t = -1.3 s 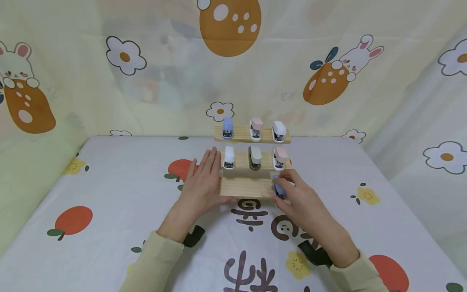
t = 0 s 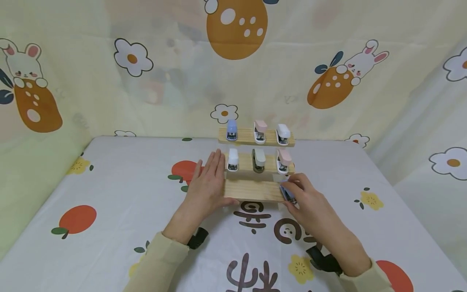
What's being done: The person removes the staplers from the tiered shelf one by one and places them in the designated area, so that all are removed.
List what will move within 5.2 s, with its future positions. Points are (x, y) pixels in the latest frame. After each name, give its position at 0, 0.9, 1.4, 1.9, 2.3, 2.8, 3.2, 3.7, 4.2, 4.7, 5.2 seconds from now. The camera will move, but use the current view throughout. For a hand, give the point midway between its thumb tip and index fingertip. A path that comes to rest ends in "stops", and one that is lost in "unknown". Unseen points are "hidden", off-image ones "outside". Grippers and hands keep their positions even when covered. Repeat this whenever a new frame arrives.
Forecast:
blue mini stapler: (287, 193) (313, 187) (323, 182) (321, 183) (316, 182) (314, 184) (314, 183) (318, 183) stops
right hand: (288, 192) (311, 185) (321, 180) (320, 180) (317, 182) (318, 183) (316, 183) (314, 173) (307, 161) (288, 160) (286, 163)

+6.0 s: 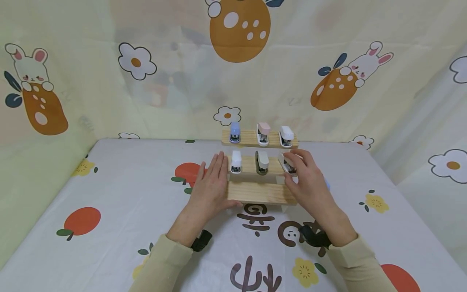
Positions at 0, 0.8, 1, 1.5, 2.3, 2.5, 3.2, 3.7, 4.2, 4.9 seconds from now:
pink mini stapler: (288, 164) (305, 167) (310, 167) (325, 166) (341, 169) (343, 170) (344, 177) (340, 180) stops
right hand: (292, 163) (307, 166) (312, 166) (325, 165) (341, 168) (343, 169) (343, 174) (339, 178) stops

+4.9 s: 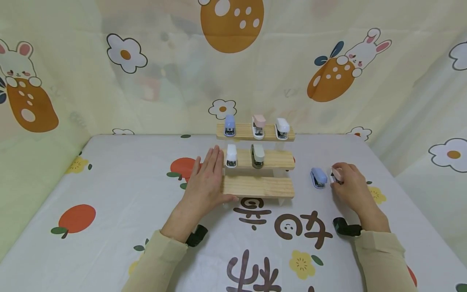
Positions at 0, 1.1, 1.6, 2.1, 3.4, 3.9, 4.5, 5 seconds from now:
right hand: (337, 175) (337, 166) (336, 165) (334, 163) (313, 160) (299, 159) (279, 156) (262, 157)

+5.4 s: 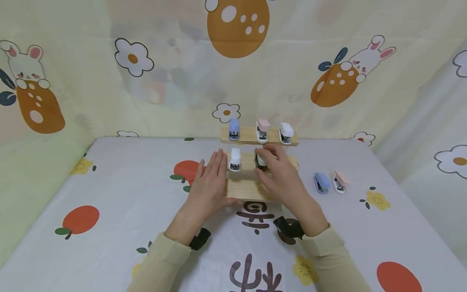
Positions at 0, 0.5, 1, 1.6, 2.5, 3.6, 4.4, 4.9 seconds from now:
olive green mini stapler: (260, 159) (261, 160) (261, 161) (265, 160) (275, 162) (296, 163) (322, 157) (338, 159)
right hand: (262, 160) (264, 161) (265, 161) (267, 159) (277, 160) (298, 161) (322, 158) (338, 158)

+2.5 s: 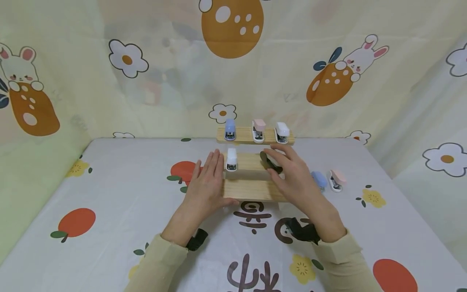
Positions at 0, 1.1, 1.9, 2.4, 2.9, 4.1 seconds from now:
olive green mini stapler: (271, 162) (291, 163) (317, 157) (333, 158) (349, 160) (361, 167)
right hand: (273, 160) (294, 161) (318, 157) (334, 157) (349, 158) (360, 166)

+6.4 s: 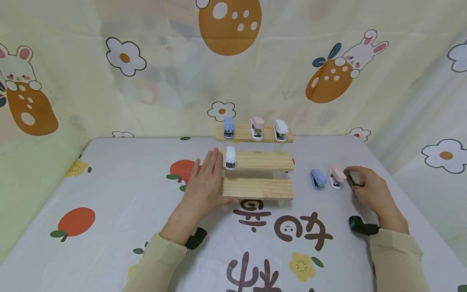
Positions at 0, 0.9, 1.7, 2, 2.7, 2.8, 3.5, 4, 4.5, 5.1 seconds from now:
white mini stapler: (231, 157) (231, 157) (231, 157) (231, 157) (231, 157) (231, 157) (231, 157) (231, 158) (239, 159) (248, 158)
right hand: (354, 177) (357, 163) (327, 153) (313, 150) (282, 153) (278, 154) (246, 157) (237, 161) (242, 159) (251, 158)

